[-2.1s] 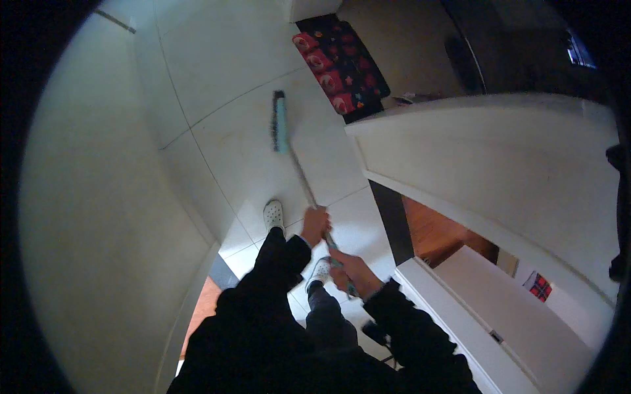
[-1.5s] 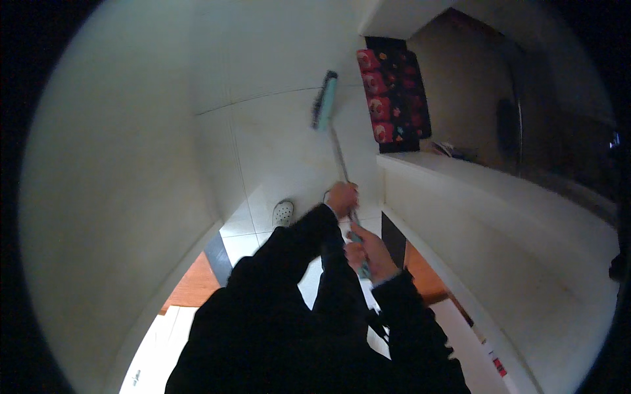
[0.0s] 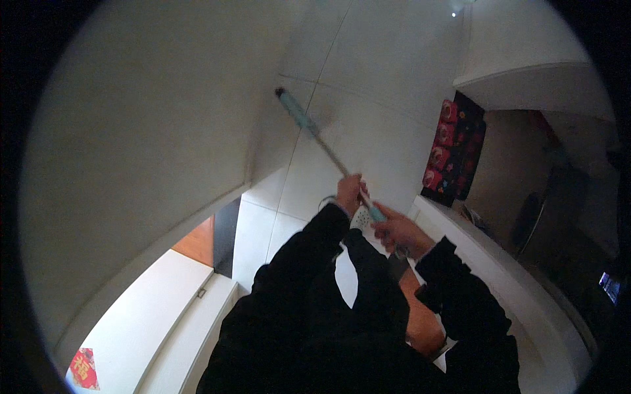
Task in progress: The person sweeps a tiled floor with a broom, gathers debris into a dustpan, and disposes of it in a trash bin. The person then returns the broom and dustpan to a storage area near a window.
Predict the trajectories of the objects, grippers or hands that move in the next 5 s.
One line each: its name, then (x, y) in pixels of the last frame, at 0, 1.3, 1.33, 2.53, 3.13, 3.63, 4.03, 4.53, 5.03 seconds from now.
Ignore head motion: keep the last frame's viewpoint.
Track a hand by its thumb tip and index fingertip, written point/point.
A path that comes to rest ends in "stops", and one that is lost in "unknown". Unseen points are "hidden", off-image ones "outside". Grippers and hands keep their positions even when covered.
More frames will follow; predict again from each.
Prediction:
teal broom with metal handle: (331, 156) (331, 91) (324, 91) outside outside hidden outside outside hidden
left hand: (359, 174)/(359, 179) (350, 107)/(353, 113) (346, 106)/(348, 111) outside (275, 9)/(283, 25) (318, 38)/(321, 57) (339, 59)/(343, 73) (338, 66)/(342, 82) (309, 84)/(314, 99)
right hand: (372, 224)/(373, 202) (384, 111)/(374, 111) (376, 105)/(367, 107) outside outside unknown

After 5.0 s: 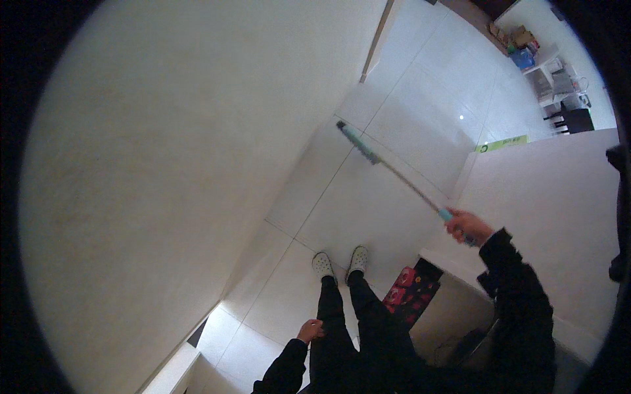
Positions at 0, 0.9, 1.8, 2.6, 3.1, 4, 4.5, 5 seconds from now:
teal broom with metal handle: (403, 179) (385, 149) (423, 86) (444, 123) (441, 70) (456, 59) (467, 64) (468, 47)
left hand: (322, 321)/(321, 322) (304, 310)/(303, 312) (354, 242)/(348, 248) (351, 212)/(346, 219) (342, 211)/(338, 218) (411, 143)/(405, 150) (426, 123)/(421, 130) (431, 102)/(428, 108)
right hand: (446, 223)/(444, 216) (422, 157)/(426, 159) (439, 103)/(445, 107) (478, 137)/(477, 140) (474, 89)/(469, 90) (480, 73)/(479, 75) (485, 74)/(485, 74) (495, 65)/(488, 66)

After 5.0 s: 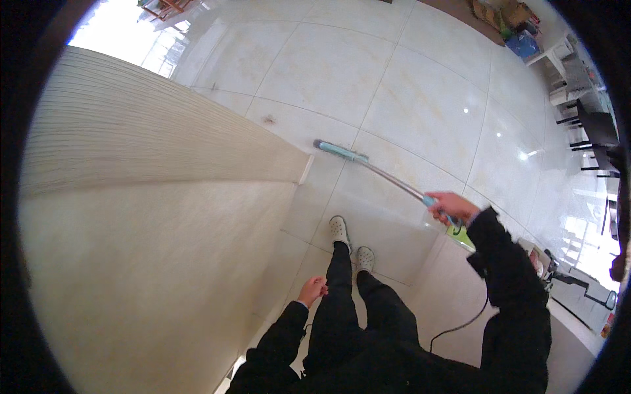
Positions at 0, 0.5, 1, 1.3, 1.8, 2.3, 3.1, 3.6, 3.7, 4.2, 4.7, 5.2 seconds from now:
teal broom with metal handle: (387, 176) (381, 199) (389, 197) (402, 189) (417, 183) (424, 184) (422, 183) (428, 191) (428, 193) (433, 196) (444, 196) (445, 195)
left hand: (324, 279)/(326, 280) (391, 224)/(395, 233) (406, 214)/(408, 222) (347, 138)/(347, 141) (332, 97)/(331, 97) (348, 93)/(347, 94) (360, 78)/(359, 81) (341, 81)/(343, 87) (344, 77)/(347, 84) (367, 94)/(366, 93) (354, 83)/(350, 91) (369, 81)/(374, 84)
right hand: (430, 211)/(424, 201) (422, 291)/(425, 266) (438, 292)/(445, 298) (474, 269)/(482, 277) (513, 247)/(520, 250) (515, 252)/(523, 255) (519, 242)/(525, 243) (525, 251)/(530, 253) (525, 250)/(531, 252) (528, 246)/(535, 251) (536, 249)/(542, 253) (538, 247)/(543, 249)

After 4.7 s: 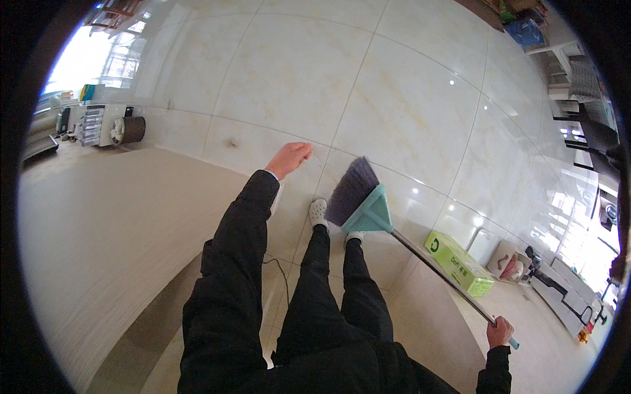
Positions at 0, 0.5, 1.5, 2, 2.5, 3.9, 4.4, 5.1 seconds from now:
teal broom with metal handle: (415, 251) (417, 249) (420, 245) (417, 236) (418, 249) (411, 208) (320, 169) (341, 118)
left hand: (313, 149)/(309, 159) (331, 146)/(339, 143) (322, 155)/(317, 165) (312, 131)/(313, 144) (266, 126)/(265, 136) (203, 126)/(209, 133) (215, 128)/(223, 135) (207, 127)/(217, 130)
right hand: (494, 319)/(497, 326) (496, 318)/(499, 323) (498, 318)/(502, 323) (495, 313)/(498, 319) (497, 315)/(500, 320) (392, 255)/(390, 252) (314, 197)/(311, 205) (345, 138)/(347, 145)

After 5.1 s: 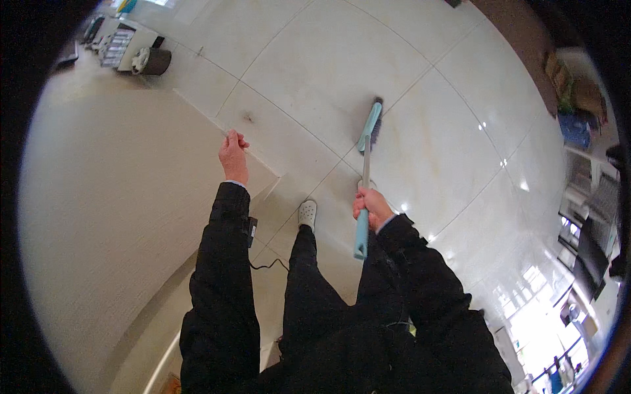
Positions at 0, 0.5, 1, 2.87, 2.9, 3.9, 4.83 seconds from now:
teal broom with metal handle: (366, 169) (379, 229) (332, 230) (280, 93) (275, 90) (240, 60) (211, 100)
left hand: (231, 130)/(241, 136) (234, 164)/(247, 171) (264, 269)/(275, 272) (271, 183)/(283, 180) (267, 183)/(279, 179) (241, 186)/(251, 181) (246, 177)/(255, 170)
right hand: (360, 191)/(359, 198) (409, 263)/(414, 269) (354, 231)/(355, 232) (295, 78)/(296, 82) (290, 75)/(291, 78) (260, 21)/(262, 32) (218, 82)/(219, 80)

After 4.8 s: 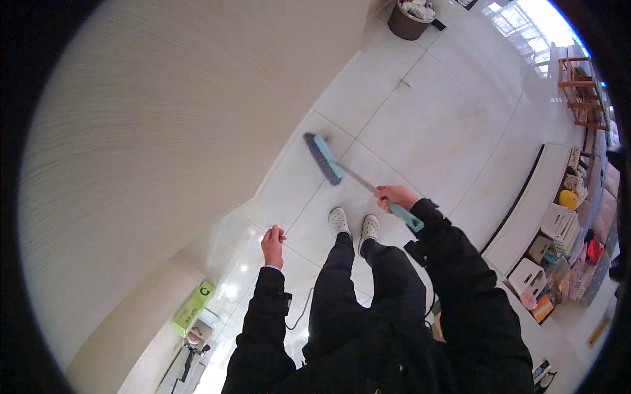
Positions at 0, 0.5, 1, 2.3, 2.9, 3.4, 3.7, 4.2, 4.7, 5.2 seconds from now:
teal broom with metal handle: (359, 179) (415, 152) (387, 218) (488, 98) (480, 92) (466, 101) (467, 92) (470, 89) (472, 97) (478, 94)
clump of dust and hair: (328, 160) (328, 160) (328, 160) (328, 160) (328, 160) (328, 160) (328, 160) (370, 86) hidden hidden
left hand: (274, 225)/(282, 231) (298, 232)/(306, 238) (342, 257)/(349, 262) (395, 127)/(400, 135) (395, 89)/(396, 96) (396, 86)/(394, 86) (365, 78)/(363, 80) (378, 81)/(375, 80) (408, 74)/(407, 61) (403, 68)/(400, 71)
right hand: (377, 194)/(380, 196) (440, 181)/(436, 180) (402, 238)/(407, 239) (539, 134)/(529, 121) (545, 132)/(540, 123) (538, 132)/(537, 128) (534, 129)/(534, 125) (527, 139)/(528, 136) (529, 148)/(530, 145) (525, 150)/(528, 149)

